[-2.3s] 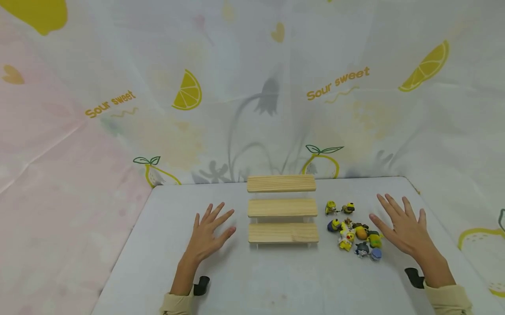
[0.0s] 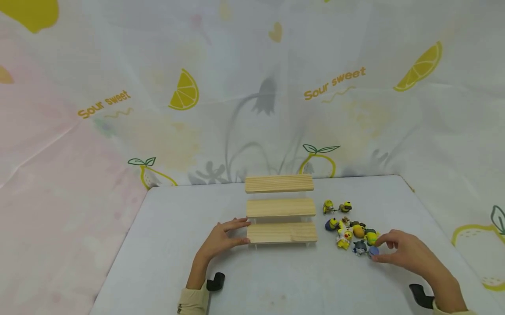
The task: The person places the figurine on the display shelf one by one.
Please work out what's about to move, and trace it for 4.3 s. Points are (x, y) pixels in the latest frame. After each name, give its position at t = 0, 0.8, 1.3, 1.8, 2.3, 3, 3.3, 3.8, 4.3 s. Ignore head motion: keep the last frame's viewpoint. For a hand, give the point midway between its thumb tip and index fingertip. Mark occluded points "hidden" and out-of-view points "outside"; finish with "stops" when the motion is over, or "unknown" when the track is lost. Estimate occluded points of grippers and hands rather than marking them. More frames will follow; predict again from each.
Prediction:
light blue figurine: (373, 251) (376, 253) (359, 245) (330, 233) (301, 228) (269, 225) (261, 226) (258, 229) (256, 231)
right hand: (370, 255) (371, 256) (355, 248) (326, 236) (298, 230) (265, 229) (256, 229) (253, 232) (252, 233)

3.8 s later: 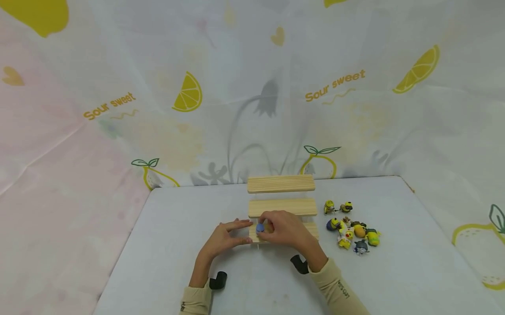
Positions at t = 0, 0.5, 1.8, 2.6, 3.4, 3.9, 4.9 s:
right hand: (255, 231) (254, 232) (302, 230) (326, 233) (345, 240) (352, 246) (356, 250)

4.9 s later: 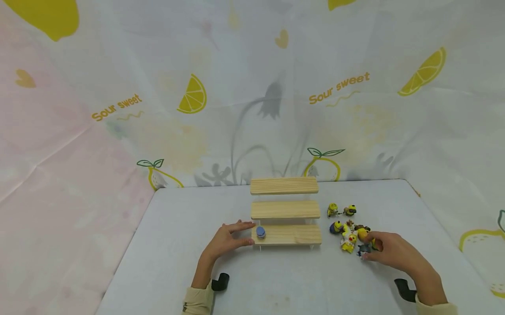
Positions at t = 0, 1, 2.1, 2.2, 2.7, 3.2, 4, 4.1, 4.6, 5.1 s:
dark gray hooded figurine: (365, 249) (365, 246) (341, 233) (338, 232) (325, 230) (311, 227) (291, 227) (289, 228) (287, 230) (286, 231)
right hand: (360, 253) (361, 250) (337, 238) (334, 237) (320, 234) (306, 230) (286, 230) (285, 230) (282, 233) (282, 234)

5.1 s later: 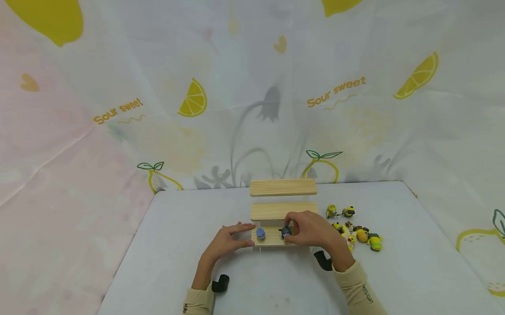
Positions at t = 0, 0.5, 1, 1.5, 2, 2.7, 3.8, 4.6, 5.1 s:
white and yellow figurine: (350, 242) (350, 242) (350, 242) (350, 242) (350, 242) (350, 242) (348, 242) (349, 238) (346, 230)
right hand: (281, 234) (288, 233) (301, 234) (318, 238) (330, 239) (340, 239) (342, 244) (339, 240) (337, 234)

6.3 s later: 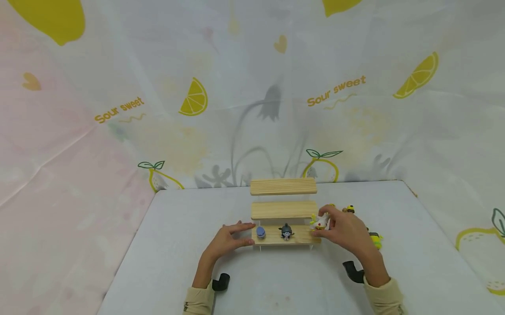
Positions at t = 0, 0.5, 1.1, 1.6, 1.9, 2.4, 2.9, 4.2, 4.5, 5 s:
white and yellow figurine: (320, 223) (312, 226) stops
right hand: (313, 227) (304, 232) (303, 234) (304, 234) (303, 233) (307, 231) (318, 230) (332, 231) stops

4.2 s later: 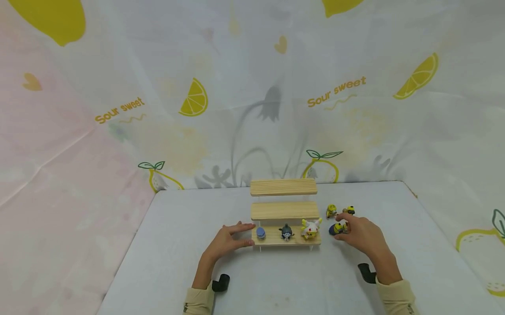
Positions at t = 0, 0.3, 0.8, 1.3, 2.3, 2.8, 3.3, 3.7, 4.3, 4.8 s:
navy and yellow figurine: (336, 228) (336, 228) (336, 229) (336, 229) (337, 221) (332, 210) (314, 204) (295, 202) (271, 203) (263, 207)
right hand: (332, 232) (333, 232) (334, 231) (333, 232) (337, 223) (333, 212) (314, 205) (294, 203) (269, 203) (260, 208)

